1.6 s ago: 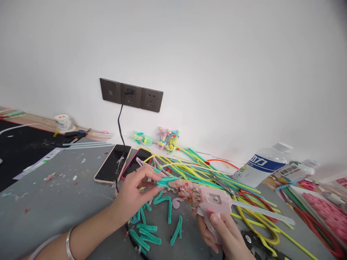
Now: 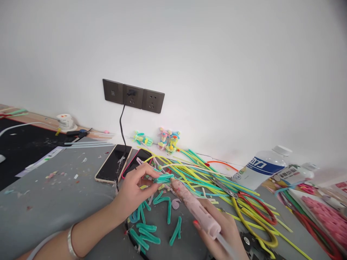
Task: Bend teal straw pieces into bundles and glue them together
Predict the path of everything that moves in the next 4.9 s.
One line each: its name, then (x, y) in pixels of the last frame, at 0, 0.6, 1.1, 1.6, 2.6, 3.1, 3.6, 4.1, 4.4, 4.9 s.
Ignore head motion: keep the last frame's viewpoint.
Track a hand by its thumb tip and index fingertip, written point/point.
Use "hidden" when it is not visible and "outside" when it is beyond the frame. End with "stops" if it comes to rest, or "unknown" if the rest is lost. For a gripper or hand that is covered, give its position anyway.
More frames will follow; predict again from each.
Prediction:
pink hot glue gun: (198, 211) (217, 243) outside (192, 253) (189, 245) stops
teal pipe cleaner bundle: (165, 178) (161, 173) (163, 177) (164, 179) (165, 176) (169, 185) (170, 188) stops
left hand: (159, 182)/(158, 181) (157, 173)/(153, 171) (159, 178)/(155, 173) (160, 180)/(157, 176) (160, 181)/(154, 178) (162, 188)/(160, 187) (163, 192)/(161, 191) (163, 191)/(162, 191) (162, 191)/(164, 191) (161, 190)/(166, 185)
right hand: (191, 219)/(186, 204) (217, 250)/(220, 216) outside/(211, 251) outside/(204, 251) (187, 171)/(186, 176) (179, 191)/(179, 196) (180, 191)/(179, 200) (182, 190)/(178, 198) (182, 190)/(179, 198) (193, 185)/(196, 185)

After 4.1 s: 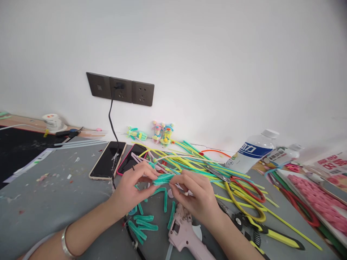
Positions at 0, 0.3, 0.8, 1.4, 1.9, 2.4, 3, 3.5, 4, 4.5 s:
left hand: (157, 183)/(156, 183) (156, 183)/(158, 183) (156, 182)/(159, 177) (156, 177)/(155, 172) stops
right hand: (175, 180)/(172, 188) (175, 180)/(172, 188) (185, 174)/(188, 174) (190, 159)/(190, 171) (191, 159)/(192, 174) (182, 166)/(190, 176) (185, 165)/(188, 172) (181, 173)/(186, 178) (183, 173)/(187, 176) (195, 158)/(196, 168)

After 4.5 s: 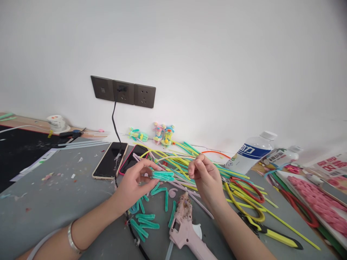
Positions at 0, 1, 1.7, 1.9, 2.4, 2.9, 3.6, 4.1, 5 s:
left hand: (157, 178)/(158, 172) (161, 179)/(159, 175) (159, 176)/(157, 176) (159, 177)/(157, 177) (158, 177)/(156, 178) (158, 177)/(156, 178) (158, 177)/(156, 177) (151, 164)/(154, 169) (160, 174)/(161, 174)
right hand: (196, 159)/(196, 168) (172, 179)/(171, 161) (170, 182)/(171, 181) (169, 183)/(171, 183) (168, 184)/(170, 186) (168, 185)/(170, 186) (168, 184)/(169, 187) (174, 175)/(177, 176) (174, 178)/(174, 179)

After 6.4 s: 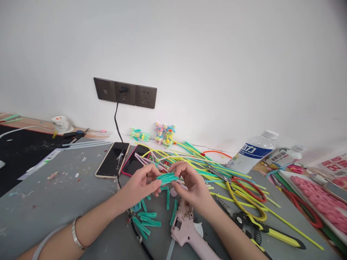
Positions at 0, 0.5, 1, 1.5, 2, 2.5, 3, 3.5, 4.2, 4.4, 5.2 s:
left hand: (164, 180)/(159, 182) (166, 188)/(160, 186) (167, 189)/(160, 185) (168, 189)/(163, 183) (168, 189)/(165, 183) (165, 192)/(169, 177) (163, 189)/(167, 186) stops

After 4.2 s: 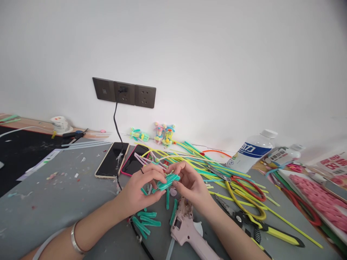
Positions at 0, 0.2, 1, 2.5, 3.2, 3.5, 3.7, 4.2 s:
teal pipe cleaner bundle: (169, 181) (169, 182) (168, 182) (164, 175) (161, 170) (162, 172) (162, 171) (151, 160)
left hand: (162, 190)/(167, 187) (161, 190)/(166, 187) (161, 190)/(166, 187) (159, 178)/(159, 171) (157, 171)/(155, 166) (159, 173)/(156, 168) (158, 173)/(155, 166) (148, 162)/(143, 157)
right hand: (174, 180)/(177, 177) (173, 181)/(178, 177) (174, 181)/(177, 177) (172, 177)/(169, 172) (183, 165)/(177, 171) (172, 173)/(174, 178) (177, 168)/(178, 175) (191, 156)/(189, 161)

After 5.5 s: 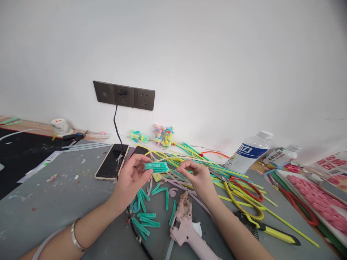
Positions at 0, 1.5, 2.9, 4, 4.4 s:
teal pipe cleaner bundle: (157, 167) (163, 186) (158, 178) stops
left hand: (152, 168)/(149, 164) (161, 180)/(161, 180) (155, 169)/(157, 175) (154, 171)/(157, 176) (155, 170)/(157, 173)
right hand: (177, 167)/(180, 172) (178, 177)/(161, 177) (172, 189)/(158, 174) (174, 188)/(158, 176) (176, 182)/(167, 181)

